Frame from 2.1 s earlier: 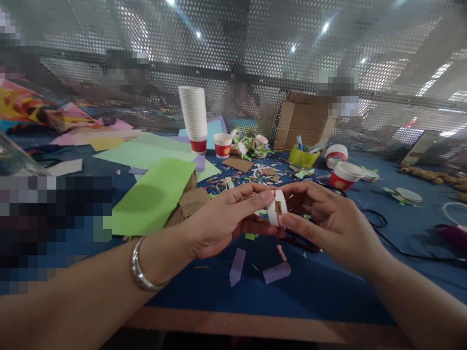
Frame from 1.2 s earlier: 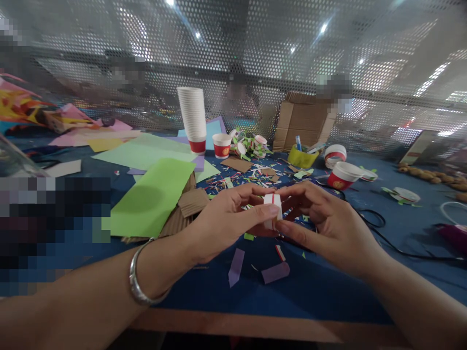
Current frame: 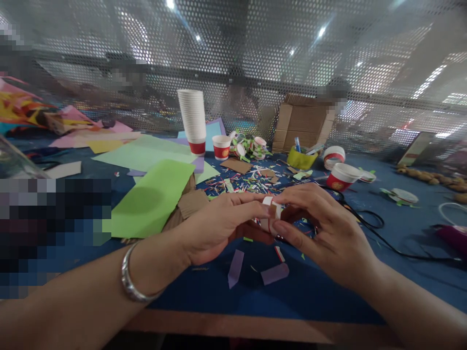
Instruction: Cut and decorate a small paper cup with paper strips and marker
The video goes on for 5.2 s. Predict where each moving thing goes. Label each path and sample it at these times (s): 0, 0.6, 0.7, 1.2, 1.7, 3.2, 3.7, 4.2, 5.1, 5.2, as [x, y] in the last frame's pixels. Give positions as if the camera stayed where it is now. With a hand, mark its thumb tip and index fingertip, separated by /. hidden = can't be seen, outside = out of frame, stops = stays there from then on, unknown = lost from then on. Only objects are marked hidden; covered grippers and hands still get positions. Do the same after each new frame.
white cut-down paper cup base with red edge: [266, 211] [267, 211] [267, 212] [266, 213] [268, 215] [271, 209] [262, 208] [263, 208] [261, 217] [261, 218]
left hand: [282, 210]/[291, 212] [275, 221]/[294, 214] [275, 220]/[292, 209] [279, 216]/[289, 211] [280, 216]/[293, 218] [277, 205]/[284, 189] [274, 212]/[275, 196] [276, 206]/[278, 204] [283, 219]/[273, 219] [282, 222]/[272, 221]
right hand: [276, 223]/[271, 203] [272, 230]/[274, 211] [273, 229]/[274, 210] [273, 228]/[271, 211] [274, 228]/[271, 210] [276, 225]/[278, 194] [271, 225]/[268, 196] [269, 227]/[270, 199] [265, 236]/[267, 209] [266, 238]/[267, 211]

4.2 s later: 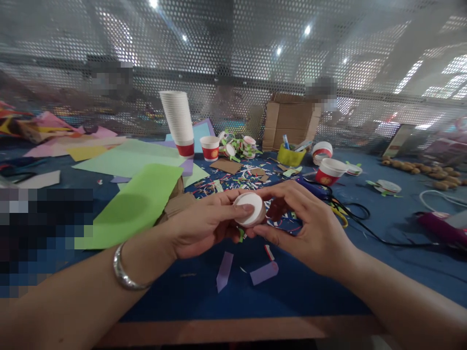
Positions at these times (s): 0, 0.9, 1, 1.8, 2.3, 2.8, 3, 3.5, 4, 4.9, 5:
white cut-down paper cup base with red edge: [247, 209] [245, 219] [245, 220] [240, 205] [246, 213] [249, 214] [250, 213] [245, 207] [246, 205] stops
white cut-down paper cup base with red edge: [258, 214] hidden hidden [251, 204] [255, 213] [256, 214] [258, 213] [255, 205] [256, 201] [255, 196] [254, 197]
left hand: [260, 207]/[263, 204] [266, 219]/[259, 220] [265, 222]/[257, 221] [257, 225]/[259, 176] [253, 232]/[251, 200] [259, 236]/[254, 205] [259, 235]/[255, 204] [254, 227]/[246, 196] [260, 224]/[247, 194] [260, 217]/[249, 196] [259, 217]/[249, 197]
right hand: [254, 228]/[254, 200] [250, 238]/[251, 210] [250, 239]/[250, 213] [257, 224]/[254, 195] [254, 229]/[253, 197] [257, 229]/[252, 202] [257, 228]/[251, 204] [257, 220]/[254, 214] [259, 217]/[262, 225] stops

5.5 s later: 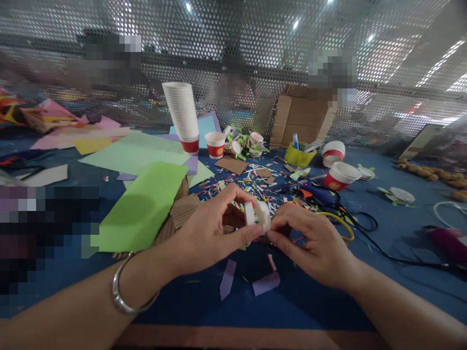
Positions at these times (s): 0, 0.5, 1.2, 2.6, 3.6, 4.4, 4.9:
white cut-down paper cup base with red edge: [249, 215] [236, 193] [238, 193] [252, 214] [253, 219] [254, 221] [254, 232]
white cut-down paper cup base with red edge: [263, 217] [247, 210] stops
small metal thread snips: [292, 244] [292, 244] [300, 240] [272, 233] [277, 231] [276, 233] [292, 215]
left hand: [262, 228]/[252, 207] [243, 188]/[242, 180] [245, 204]/[244, 176] [256, 232]/[263, 204] [252, 234]/[266, 209] [256, 238]/[269, 209] [262, 216]/[263, 232]
right hand: [271, 233]/[273, 239] [275, 218]/[275, 225] [286, 243]/[288, 247] [268, 240]/[264, 235] [274, 240]/[271, 235] [276, 243]/[272, 235] [283, 228]/[280, 210]

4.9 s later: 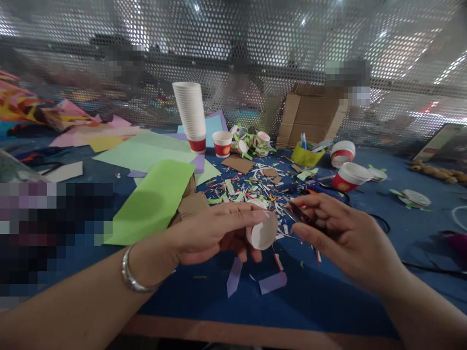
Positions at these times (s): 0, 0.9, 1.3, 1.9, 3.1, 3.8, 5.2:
white cut-down paper cup base with red edge: [263, 229] [265, 249] [263, 266] [269, 278] [257, 228] [259, 236] [256, 236]
small metal thread snips: [301, 214] [290, 219] [287, 228] [280, 230] [281, 224] [282, 230] [282, 222]
left hand: [271, 214]/[271, 230] [277, 219]/[277, 245] [277, 230]/[276, 261] [273, 268]/[271, 269] [272, 220]/[266, 225] [277, 228]/[268, 234] [273, 223]/[266, 231]
right hand: [292, 227]/[288, 209] [274, 242]/[281, 221] [276, 256]/[275, 235] [266, 257]/[274, 238] [275, 231]/[270, 235] [281, 237]/[283, 249] [280, 226]/[281, 236]

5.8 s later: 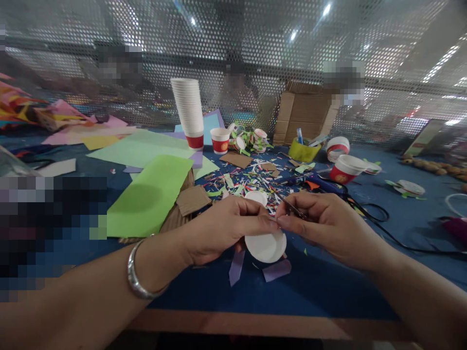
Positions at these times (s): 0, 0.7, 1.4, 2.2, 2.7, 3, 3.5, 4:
white cut-down paper cup base with red edge: [266, 241] [264, 246] [255, 217] [261, 198] [259, 213] [264, 217] [275, 222] [279, 226]
small metal thread snips: [293, 209] [288, 221] [315, 189] [298, 199] [292, 207] [296, 205] [295, 208] [296, 209]
left hand: [290, 228]/[278, 232] [280, 228]/[280, 234] [266, 196]/[258, 208] [268, 205]/[265, 201] [270, 222]/[265, 222] [284, 219]/[275, 216] [290, 259]/[278, 200] [287, 256]/[283, 209]
right hand: [275, 218]/[280, 228] [277, 224]/[280, 233] [295, 191]/[297, 194] [279, 209]/[286, 221] [273, 209]/[276, 215] [276, 207]/[278, 215] [279, 212]/[286, 221] [283, 215]/[284, 219]

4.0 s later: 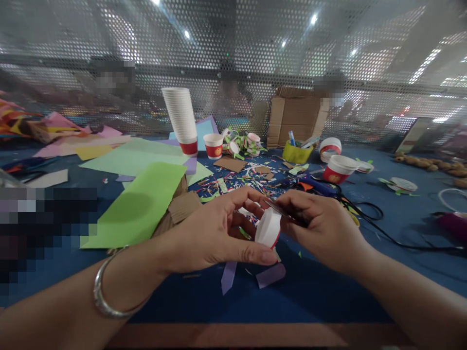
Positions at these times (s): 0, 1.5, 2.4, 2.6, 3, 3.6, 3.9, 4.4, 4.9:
white cut-down paper cup base with red edge: [268, 229] [253, 204] [252, 210] [254, 212] [252, 203] [253, 209] [254, 209] [252, 205] [259, 238]
small metal thread snips: [286, 212] [274, 223] [274, 224] [273, 228] [271, 223] [273, 224] [273, 226] [275, 225] [285, 215]
left hand: [276, 261]/[272, 212] [263, 225]/[256, 191] [263, 234]/[254, 197] [265, 236]/[257, 198] [261, 227]/[253, 192] [262, 229]/[261, 196] [258, 228]/[263, 199] [264, 224]/[262, 196] [281, 226]/[274, 246]
right hand: [274, 219]/[275, 222] [267, 226]/[285, 248] [268, 228]/[286, 249] [268, 229]/[288, 251] [268, 227]/[282, 247] [270, 219]/[281, 243] [271, 222]/[284, 246] [274, 221]/[288, 238] [269, 220]/[277, 230]

